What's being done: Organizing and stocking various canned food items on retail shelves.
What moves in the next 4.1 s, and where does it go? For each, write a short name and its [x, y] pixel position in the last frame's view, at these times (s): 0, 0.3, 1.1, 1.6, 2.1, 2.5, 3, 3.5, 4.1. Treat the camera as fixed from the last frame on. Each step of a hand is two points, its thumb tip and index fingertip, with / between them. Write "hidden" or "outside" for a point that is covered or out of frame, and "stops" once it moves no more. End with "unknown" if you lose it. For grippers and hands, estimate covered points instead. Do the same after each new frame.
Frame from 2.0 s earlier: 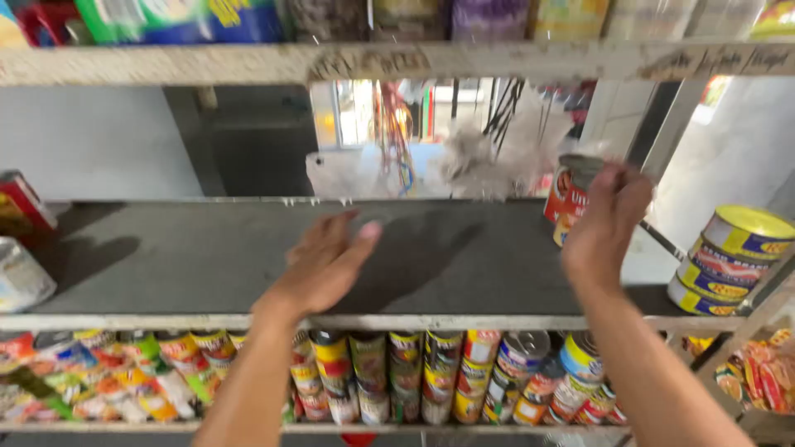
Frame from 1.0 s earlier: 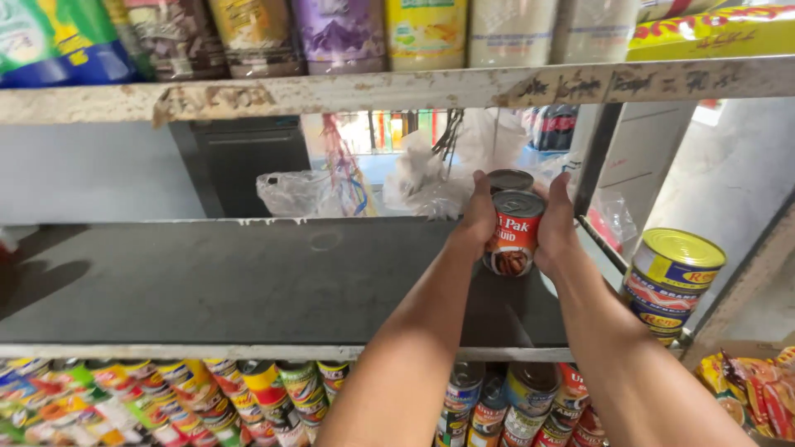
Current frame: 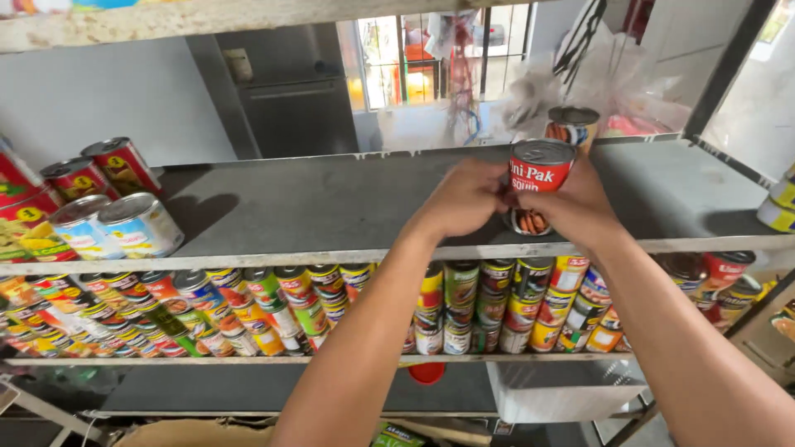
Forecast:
red Uni-Pak squid can: [537, 185] [418, 202] [261, 205] [182, 208] [167, 212] [172, 207] stops
red Uni-Pak squid can: [570, 130] [570, 130] [570, 130] [570, 130] [570, 130] [570, 130] [570, 130] [562, 145] [530, 150]
left hand: [505, 201]/[521, 190] [402, 185]/[404, 172] [211, 208]/[228, 195] [121, 217]/[141, 190] [97, 270]/[104, 252] [137, 274]/[138, 264] [271, 240]/[271, 244] [536, 153]/[516, 133] [497, 155]/[513, 144]
right hand: [519, 199]/[516, 173] [404, 210]/[394, 184] [247, 216]/[258, 176] [166, 218]/[176, 176] [133, 230]/[154, 183] [148, 234]/[167, 191] [352, 187]/[368, 159] [588, 161]/[620, 122] [523, 161]/[533, 127]

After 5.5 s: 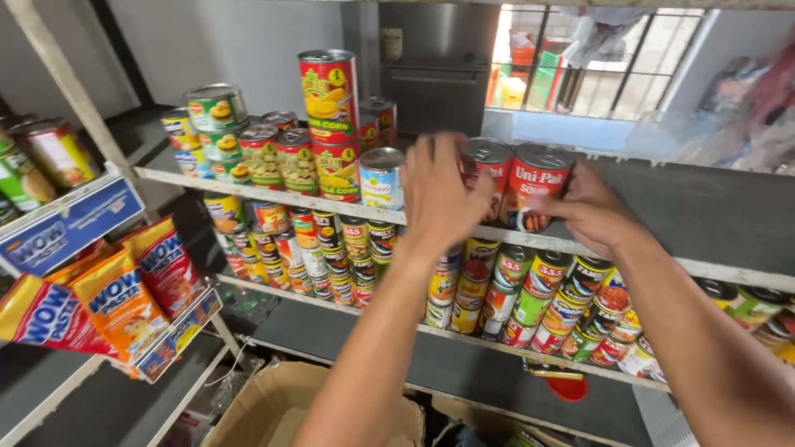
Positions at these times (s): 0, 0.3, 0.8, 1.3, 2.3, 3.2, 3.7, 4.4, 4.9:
red Uni-Pak squid can: [486, 178] [484, 187] [483, 185] [485, 184] [479, 193] [480, 193] [481, 194] [485, 187] [485, 187]
red Uni-Pak squid can: [537, 187] [534, 192] [535, 188] [556, 106] [494, 111] [496, 109] [496, 109] [504, 113] [504, 113]
left hand: [484, 173]/[461, 140] [500, 190]/[491, 132] [497, 191]/[477, 116] [494, 197]/[459, 119] [493, 200]/[473, 158] [485, 171]/[478, 137] [491, 165]/[475, 131] [544, 163]/[551, 148] outside
right hand: [531, 200]/[537, 155] [523, 214]/[533, 166] [522, 214]/[528, 170] [544, 114]/[560, 78] [468, 130]/[501, 91] [495, 156]/[500, 132] [500, 156]/[490, 123] [584, 169]/[580, 156] outside/[715, 176]

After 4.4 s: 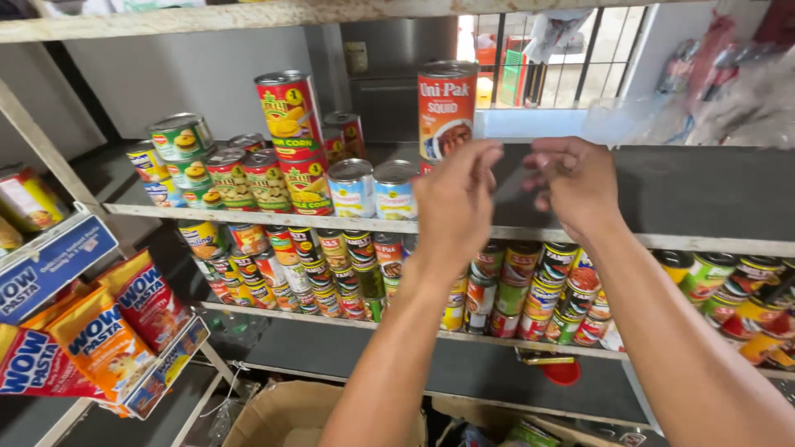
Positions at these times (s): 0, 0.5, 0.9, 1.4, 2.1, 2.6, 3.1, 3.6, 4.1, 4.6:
yellow and blue Reno liver spread can: hidden hidden outside outside outside outside outside [516, 275] outside outside
yellow and blue Reno liver spread can: hidden hidden outside outside outside outside outside [517, 316] outside outside
yellow and blue Reno liver spread can: hidden hidden outside outside outside outside [778, 226] [515, 347] outside outside
yellow and blue Reno liver spread can: hidden hidden outside hidden hidden hidden hidden [572, 415] hidden hidden
left hand: [492, 159]/[496, 144] [789, 218]/[730, 155] outside outside outside outside outside/[745, 178] [575, 372]/[463, 304] outside outside
right hand: [536, 160]/[531, 148] [750, 128]/[652, 154] outside outside outside outside outside/[773, 172] [539, 289]/[481, 269] outside outside

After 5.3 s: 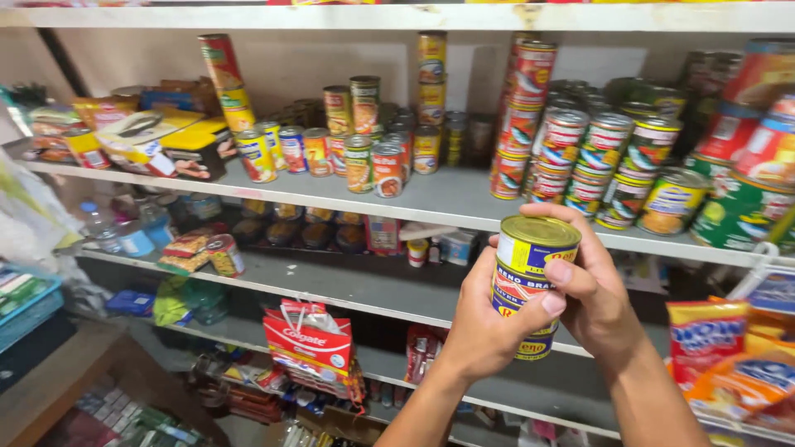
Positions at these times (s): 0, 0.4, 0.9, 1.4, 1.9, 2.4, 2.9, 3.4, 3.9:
yellow and blue Reno liver spread can: [537, 246] [394, 211] [337, 202] [470, 230] outside hidden hidden hidden hidden
yellow and blue Reno liver spread can: [522, 283] [383, 245] [332, 232] [455, 264] outside hidden hidden hidden hidden
yellow and blue Reno liver spread can: [519, 313] [384, 276] [332, 259] [445, 291] outside hidden hidden hidden hidden
yellow and blue Reno liver spread can: [530, 345] [380, 300] [323, 279] [432, 311] outside hidden hidden hidden hidden
left hand: [557, 299]/[543, 254] [393, 257]/[410, 242] [320, 231]/[360, 226] [420, 240]/[477, 254] outside unknown
right hand: [549, 262]/[528, 211] [406, 222]/[382, 202] [351, 194]/[328, 181] [470, 238]/[467, 209] outside unknown

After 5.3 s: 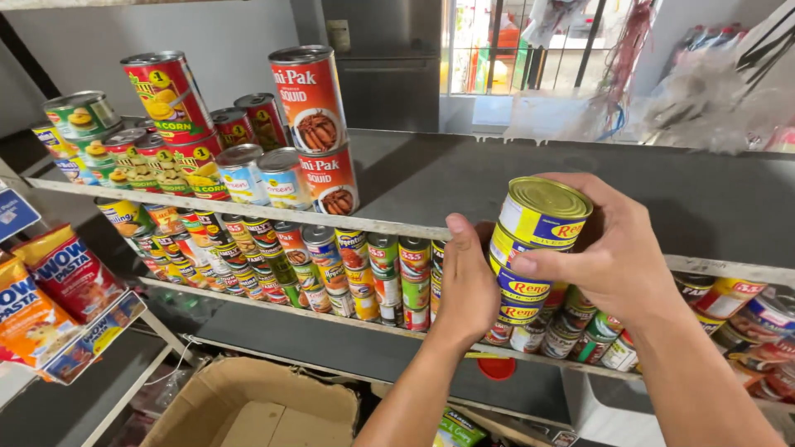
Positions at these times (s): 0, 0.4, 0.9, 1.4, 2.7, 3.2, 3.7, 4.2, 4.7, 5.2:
yellow and blue Reno liver spread can: [544, 212] [509, 223] [507, 230] [496, 236] [472, 218] [441, 209] [417, 139] [407, 142] [401, 148] [372, 146]
yellow and blue Reno liver spread can: [527, 251] [491, 261] [489, 272] [480, 278] [458, 261] [429, 250] [411, 175] [405, 171] [399, 178] [369, 174]
yellow and blue Reno liver spread can: [522, 286] [491, 297] [488, 305] [483, 314] [466, 297] [442, 284] [417, 200] [410, 192] [404, 202] [376, 195]
yellow and blue Reno liver spread can: [517, 310] [461, 320] [448, 333] [440, 346] [422, 324] [399, 305] [381, 217] [375, 217] [371, 216] [338, 210]
left hand: [456, 216]/[506, 238] [422, 218]/[491, 231] [420, 219]/[506, 235] [489, 294]/[519, 263] [477, 279]/[492, 247] [447, 257]/[463, 233] [349, 150]/[404, 150] [380, 191]/[365, 168] [405, 217]/[365, 184] [345, 227]/[328, 216]
right hand: [522, 264]/[531, 188] [477, 279]/[511, 153] [484, 290]/[498, 166] [493, 298]/[467, 182] [475, 244]/[451, 170] [438, 230]/[437, 159] [390, 210]/[396, 160] [396, 196]/[402, 161] [389, 204]/[395, 167] [352, 203]/[368, 164]

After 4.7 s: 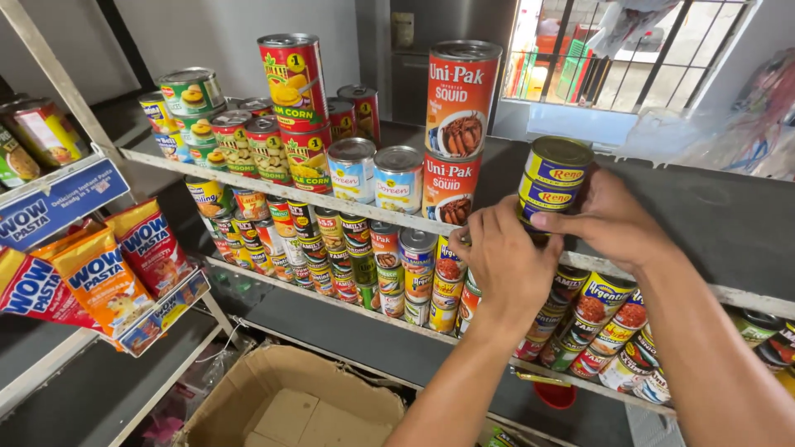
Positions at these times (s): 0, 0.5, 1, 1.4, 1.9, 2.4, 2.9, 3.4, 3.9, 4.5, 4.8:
yellow and blue Reno liver spread can: [558, 161] [526, 157] [513, 153] [518, 145] [527, 140] [530, 139] [558, 136] [546, 141] [525, 146] [562, 133] [552, 180]
yellow and blue Reno liver spread can: [548, 194] [515, 188] [501, 183] [504, 173] [518, 162] [515, 162] [539, 154] [530, 161] [515, 166] [508, 164] [508, 164]
yellow and blue Reno liver spread can: [538, 219] [509, 209] [497, 205] [500, 197] [513, 185] [506, 185] stops
yellow and blue Reno liver spread can: [535, 237] [500, 227] [488, 223] [495, 203] stops
left hand: [556, 239]/[515, 198] [490, 243]/[473, 229] [488, 240]/[480, 234] [513, 252]/[510, 217] [528, 248]/[513, 213] [534, 255]/[512, 213] [482, 331]/[446, 311] [471, 280]/[435, 239] [540, 252]/[533, 209] [548, 265]/[528, 225] [501, 269]/[499, 232]
right hand: [537, 222]/[540, 181] [497, 218]/[511, 175] [492, 213]/[499, 169] [497, 192]/[517, 121] [509, 179]/[523, 125] [511, 162]/[528, 119] [531, 153]/[566, 121] [524, 158]/[551, 126] [515, 166]/[521, 133] [548, 148]/[568, 114] [536, 197]/[547, 157]

